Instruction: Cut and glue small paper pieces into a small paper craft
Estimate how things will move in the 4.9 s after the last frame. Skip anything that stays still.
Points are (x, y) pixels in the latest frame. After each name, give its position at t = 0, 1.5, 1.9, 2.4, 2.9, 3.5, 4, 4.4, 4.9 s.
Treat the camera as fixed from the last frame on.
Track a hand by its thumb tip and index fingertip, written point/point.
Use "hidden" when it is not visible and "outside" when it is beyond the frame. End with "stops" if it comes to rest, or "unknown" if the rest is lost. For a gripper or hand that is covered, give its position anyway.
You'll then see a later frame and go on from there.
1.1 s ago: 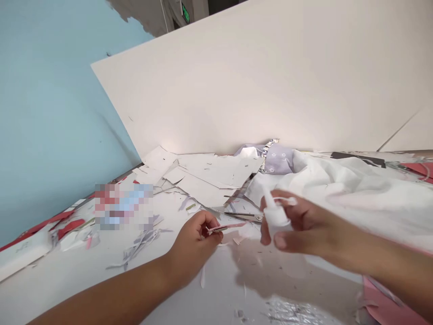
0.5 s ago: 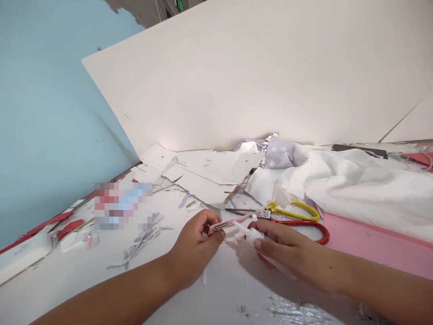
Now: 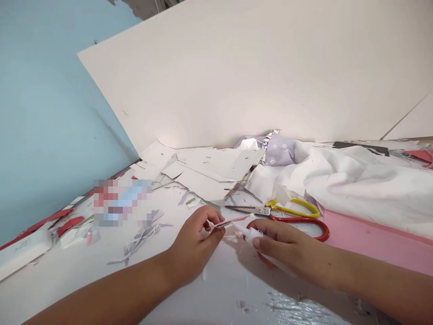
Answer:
small glue bottle with yellow label: (257, 239) (256, 243) (256, 243) (263, 220) (269, 206) (259, 205) stops
pink paper craft with green strip: (229, 222) (231, 221) (228, 218) (227, 221) (230, 226) (236, 239) (238, 246) stops
left hand: (219, 226)/(215, 231) (231, 232)/(228, 227) (224, 220)/(223, 223) (221, 219)/(220, 220) (224, 227)/(226, 228) (229, 238)/(231, 235) (228, 243)/(233, 237) stops
right hand: (249, 238)/(262, 253) (249, 245)/(249, 252) (251, 251)/(247, 247) (259, 232)/(260, 213) (267, 218)/(265, 195) (264, 196)/(260, 199) (259, 198)/(258, 207) (264, 194)/(258, 206) (263, 194)/(256, 206)

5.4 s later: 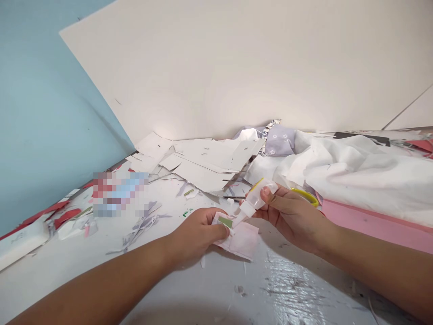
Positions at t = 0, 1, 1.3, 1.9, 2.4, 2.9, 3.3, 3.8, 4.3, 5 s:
small glue bottle with yellow label: (256, 197) (256, 197) (256, 197) (257, 197) (259, 195) (279, 179) (261, 186) (269, 206) (256, 213) (267, 242)
pink paper craft with green strip: (237, 237) (237, 237) (236, 237) (237, 237) (236, 235) (234, 230) (234, 227) (234, 233) (235, 237) (228, 228)
left hand: (227, 235)/(233, 228) (228, 235)/(232, 228) (227, 235)/(231, 230) (227, 235)/(231, 230) (228, 233)/(234, 226) (229, 229)/(233, 223) (230, 232)/(237, 219) (229, 227)/(226, 225) (228, 227)/(230, 227) (227, 219)/(234, 219)
right hand: (261, 183)/(256, 194) (260, 185)/(256, 193) (261, 185)/(257, 192) (260, 185)/(257, 194) (261, 185)/(258, 191) (276, 179)/(276, 174) (262, 186)/(269, 185) (246, 222)/(257, 219) (240, 230)/(245, 227) (244, 251)/(246, 225)

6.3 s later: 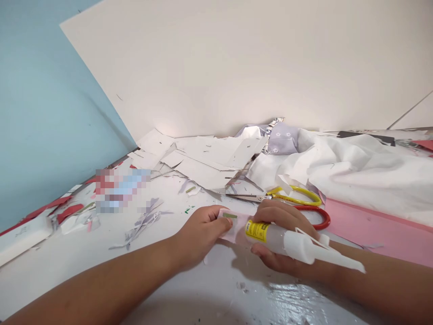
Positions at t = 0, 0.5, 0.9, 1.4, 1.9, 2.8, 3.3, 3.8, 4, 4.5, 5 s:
small glue bottle with yellow label: (281, 240) (265, 237) (280, 214) (277, 207) (278, 218) (285, 203) (281, 203) (275, 207) (275, 208) (285, 181) (289, 169)
pink paper craft with green strip: (234, 227) (231, 227) (239, 231) (240, 231) (240, 229) (239, 220) (237, 215) (233, 214) (232, 211) (237, 248) (237, 249)
left hand: (232, 222)/(237, 227) (232, 221)/(239, 225) (232, 222)/(237, 225) (231, 224)/(237, 219) (229, 214)/(232, 218) (222, 203)/(224, 206) (221, 201)/(224, 203) (238, 222)/(225, 199) (231, 216)/(217, 193) (230, 230)/(231, 220) (227, 224)/(231, 220)
right hand: (250, 242)/(254, 222) (244, 238)/(246, 222) (250, 213)/(255, 199) (256, 209)/(259, 208) (254, 229)/(260, 225) (256, 216)/(263, 212) (254, 219)/(261, 214) (250, 222)/(257, 218) (250, 224)/(257, 219) (269, 190)/(281, 191) (283, 179)/(290, 177)

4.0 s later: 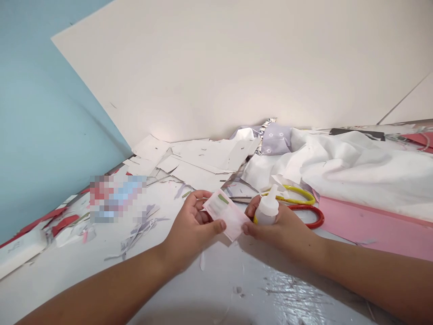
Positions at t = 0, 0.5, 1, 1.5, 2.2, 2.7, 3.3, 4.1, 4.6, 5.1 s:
small glue bottle with yellow label: (267, 209) (277, 182) (282, 169) (288, 165) (289, 169) (287, 170) (285, 178) (281, 188) stops
pink paper craft with green strip: (226, 215) (232, 251) stops
scissors with red and yellow handles: (285, 202) (285, 202) (285, 202) (285, 202) (285, 202) (285, 202) (286, 206) (299, 149) (302, 147) (312, 150)
white creased cardboard sheet: (208, 163) (208, 163) (208, 163) (208, 163) (208, 163) (208, 163) (208, 163) (209, 165) (209, 159) (229, 161)
left hand: (225, 219)/(211, 198) (225, 233)/(226, 224) (222, 228)/(225, 224) (215, 222)/(221, 219) (203, 205)/(208, 202) (203, 205)/(208, 204) (204, 205)/(208, 203) (209, 197)/(205, 186) (216, 188)/(215, 188) (193, 194)/(202, 184)
right hand: (244, 227)/(251, 221) (261, 191)/(274, 192) (277, 180)/(284, 177) (278, 174)/(293, 173) (283, 165)/(304, 174) (282, 163)/(296, 188) (307, 211)/(315, 205) (294, 167)/(290, 164) (293, 167)/(295, 167) (288, 161)/(296, 167)

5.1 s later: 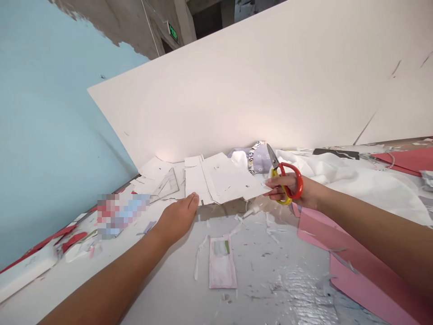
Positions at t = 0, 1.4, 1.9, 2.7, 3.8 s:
scissors with red and yellow handles: (279, 172) (263, 186) (257, 204) (264, 223) (258, 221)
white creased cardboard sheet: (222, 180) (240, 160) (242, 168) (239, 170) (238, 169)
left hand: (191, 210)/(199, 201) (220, 196)/(220, 200) (219, 196)/(214, 201) stops
right hand: (266, 180)/(274, 184) (251, 186)/(254, 192) (258, 198)/(255, 215) (249, 201)/(271, 244) (246, 204)/(263, 244)

